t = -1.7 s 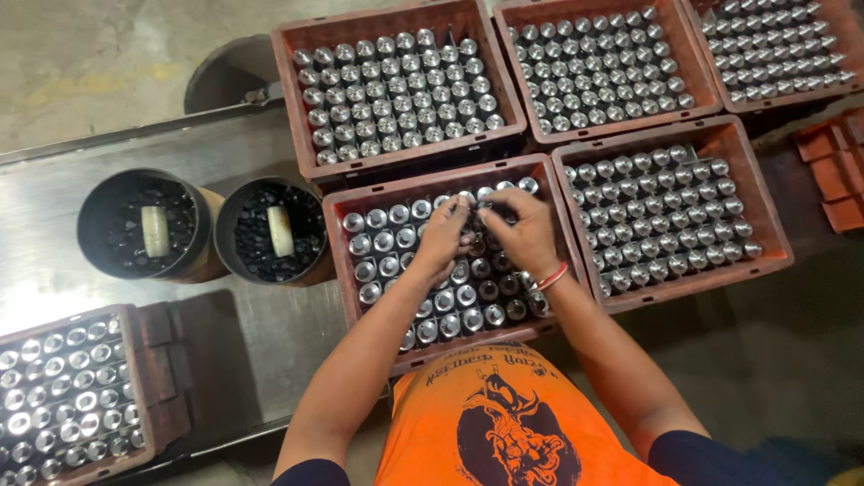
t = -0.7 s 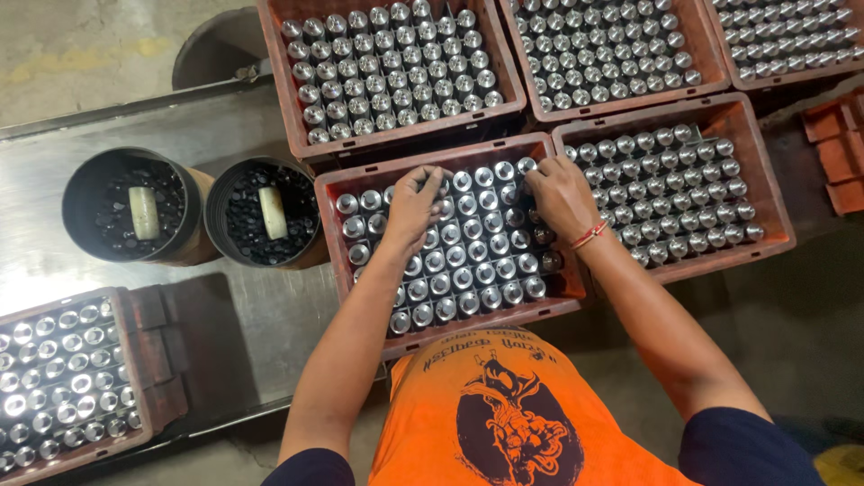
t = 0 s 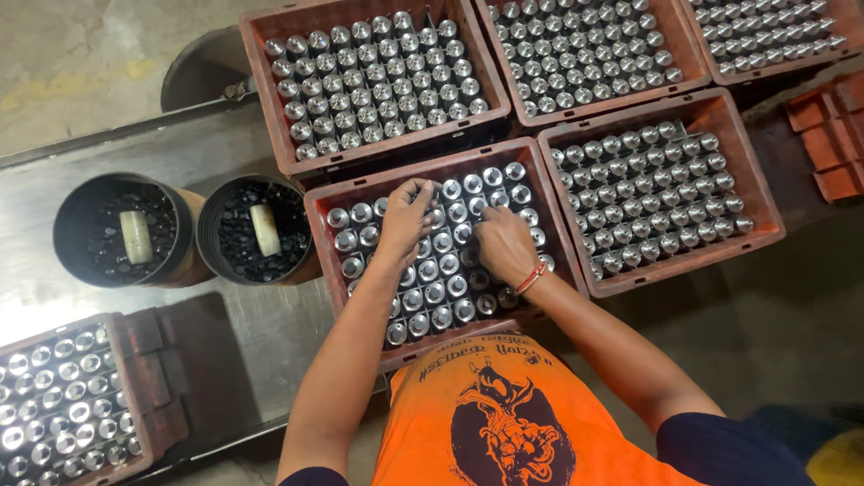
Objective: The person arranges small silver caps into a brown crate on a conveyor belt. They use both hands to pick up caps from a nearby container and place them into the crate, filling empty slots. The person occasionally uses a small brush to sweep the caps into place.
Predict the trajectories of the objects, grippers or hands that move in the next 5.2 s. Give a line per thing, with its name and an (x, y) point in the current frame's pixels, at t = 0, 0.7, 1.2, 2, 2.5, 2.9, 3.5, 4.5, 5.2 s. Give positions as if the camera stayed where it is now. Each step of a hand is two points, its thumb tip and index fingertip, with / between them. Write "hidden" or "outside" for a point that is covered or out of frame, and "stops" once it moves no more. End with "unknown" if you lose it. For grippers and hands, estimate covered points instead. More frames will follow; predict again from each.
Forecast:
cream plastic cylindrical tool: (266, 229) (266, 229) (266, 229) (266, 229) (266, 229) (266, 229) (266, 229) (266, 229) (254, 213)
handful of small black caps: (429, 205) (431, 214) (438, 212) (482, 238) (461, 225) (476, 246) (478, 238) (442, 215) hidden
left hand: (430, 184)/(438, 190) (436, 190)/(443, 193) (442, 189)/(449, 194) (490, 225)/(484, 225) (462, 213)/(467, 210) (484, 217)/(494, 233) (477, 212)/(489, 223) (433, 195)/(443, 199) (269, 182)/(257, 172)
right hand: (486, 240)/(482, 239) (532, 218)/(528, 215) (535, 221)/(535, 223) (502, 228)/(502, 216) (544, 234)/(545, 237) (513, 246)/(521, 224) (561, 227)/(561, 216) (542, 267)/(544, 267) (552, 263)/(548, 265)

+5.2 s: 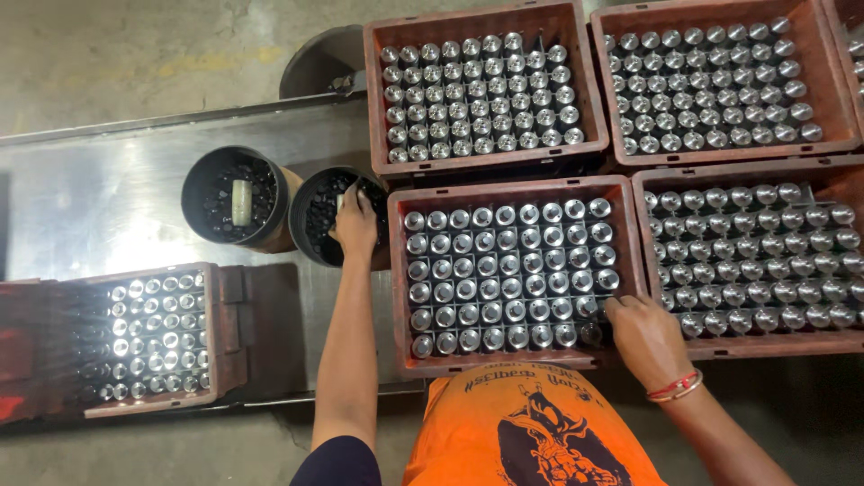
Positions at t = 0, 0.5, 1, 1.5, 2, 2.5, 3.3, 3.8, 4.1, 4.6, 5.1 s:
cream plastic cylindrical tool: (342, 203) (346, 210) (383, 273) (427, 347) (424, 291) (414, 221) (439, 274) (446, 323) (445, 347) (473, 316) (465, 262)
left hand: (364, 182)/(355, 171) (359, 217)/(337, 216) (442, 345)/(430, 303) (357, 348)/(363, 319) (352, 355)/(352, 325) (354, 365)/(354, 326) (353, 363)/(350, 324) (358, 357)/(356, 322) (358, 356)/(358, 317) (362, 353)/(361, 316) (389, 331)/(392, 308)
right hand: (622, 315)/(617, 316) (627, 326)/(633, 323) (426, 333)/(430, 285) (406, 385)/(393, 364) (387, 336)/(375, 314) (376, 259)/(368, 228) (410, 309)/(396, 280) (413, 362)/(401, 347) (425, 387)/(423, 364) (444, 355)/(433, 329) (434, 301)/(424, 296)

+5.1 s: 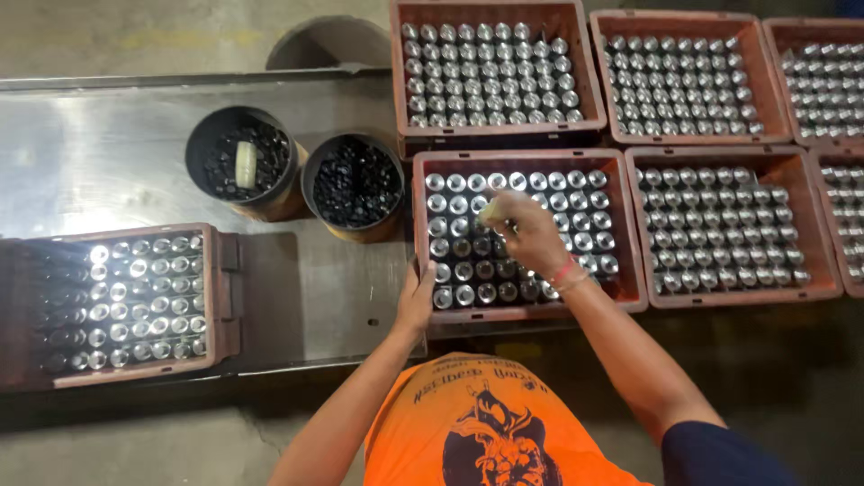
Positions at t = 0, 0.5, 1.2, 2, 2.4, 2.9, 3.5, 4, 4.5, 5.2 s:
cream plastic cylindrical tool: (493, 212) (493, 168) (521, 201) (578, 272) (554, 258) (559, 204) (570, 167) (573, 207) (581, 254) (638, 253)
left hand: (434, 262)/(429, 247) (438, 279)/(425, 255) (439, 273)/(428, 258) (446, 271)/(429, 253) (446, 268)/(424, 250) (447, 269)/(425, 249) (448, 267)/(424, 250) (448, 265)/(427, 249) stops
right hand: (490, 223)/(488, 212) (492, 178)/(492, 164) (516, 207)/(517, 181) (569, 286)/(582, 258) (546, 267)/(549, 241) (554, 209)/(562, 188) (568, 167)/(573, 133) (570, 209)/(584, 175) (573, 260)/(579, 236) (637, 258)/(649, 244)

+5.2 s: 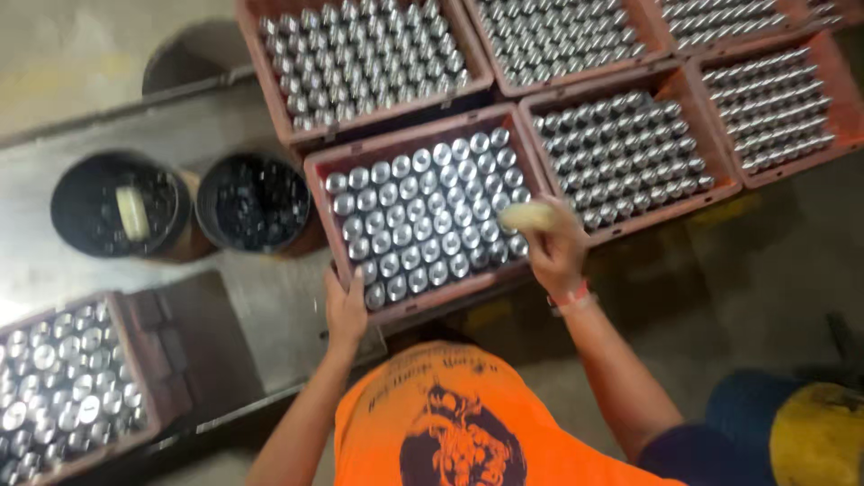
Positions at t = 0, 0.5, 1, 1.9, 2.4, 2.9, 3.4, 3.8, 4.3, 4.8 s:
cream plastic cylindrical tool: (527, 216) (487, 182) (468, 139) (528, 156) (523, 214) (542, 223) (545, 154) (530, 129) (453, 180) (233, 214)
left hand: (359, 268)/(340, 256) (349, 270)/(337, 258) (338, 269)/(343, 256) (344, 266)/(352, 252) (346, 265)/(351, 255) (348, 267)/(350, 257) (347, 265)/(353, 259) (345, 269)/(344, 252) (366, 270)/(328, 242) (286, 219)/(281, 226)
right hand: (529, 220)/(534, 205) (480, 192)/(478, 194) (468, 147)/(466, 110) (530, 161)/(547, 127) (529, 215)/(533, 186) (558, 223)/(570, 193) (561, 157)/(565, 146) (531, 129)/(531, 127) (446, 177)/(446, 138) (330, 234)/(327, 200)

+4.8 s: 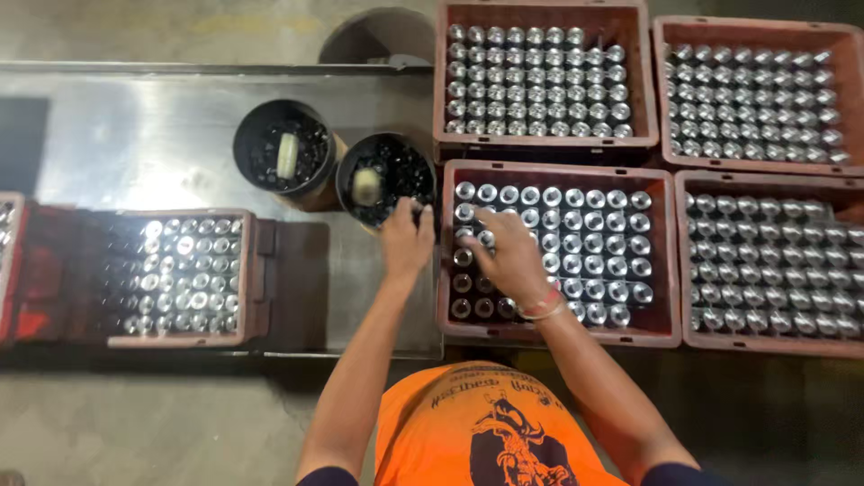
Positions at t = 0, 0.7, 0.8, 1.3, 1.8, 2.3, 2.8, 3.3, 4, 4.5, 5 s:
silver metal cylinder: hidden hidden hidden (529, 232) (557, 241) hidden hidden hidden hidden hidden hidden
silver metal cylinder: hidden hidden hidden hidden hidden hidden hidden hidden (596, 216) (643, 202) hidden
left hand: (426, 212)/(418, 216) (403, 203)/(390, 180) (429, 206)/(427, 187) (468, 232)/(457, 215) (494, 235)/(479, 222) (506, 211)/(485, 188) (510, 240)/(495, 225) (499, 206)/(494, 203) (518, 247)/(516, 220) (524, 212)/(508, 202) (497, 167)/(490, 169)
right hand: (466, 242)/(474, 211) (557, 274)/(572, 267) (532, 255)/(544, 248) (522, 232)/(537, 227) (547, 244)/(560, 220) (584, 244)/(603, 233) (611, 235)/(619, 227) (592, 250)/(607, 233) (587, 216)/(600, 207) (644, 189)/(628, 196) (603, 215)/(622, 208)

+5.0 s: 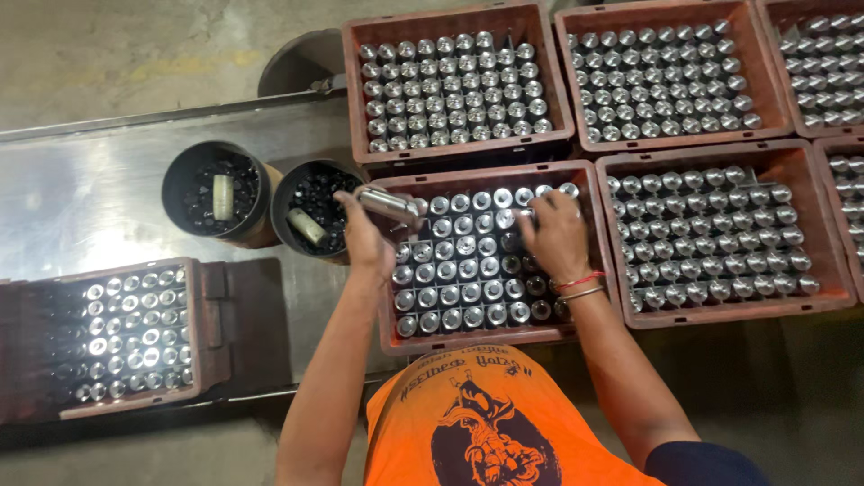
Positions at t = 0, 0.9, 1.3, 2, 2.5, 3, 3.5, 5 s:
silver metal cylinder: (527, 216) (569, 214) (528, 220) hidden hidden hidden hidden hidden
silver metal cylinder: hidden hidden hidden (370, 218) (365, 225) (359, 227) (387, 207) hidden
silver metal cylinder: hidden hidden hidden (580, 155) (507, 203) (531, 196) (520, 215) hidden
left hand: (390, 190)/(391, 192) (408, 221)/(388, 201) (405, 228)/(390, 219) (375, 210)/(375, 210) (373, 223)/(373, 217) (368, 221)/(363, 214) (394, 232)/(392, 217) (471, 227)/(441, 203)
right hand: (510, 219)/(527, 209) (572, 185)/(558, 189) (514, 216)/(540, 207) (584, 138)/(583, 136) (496, 194)/(501, 189) (532, 183)/(534, 180) (510, 219)/(521, 203) (548, 218)/(561, 214)

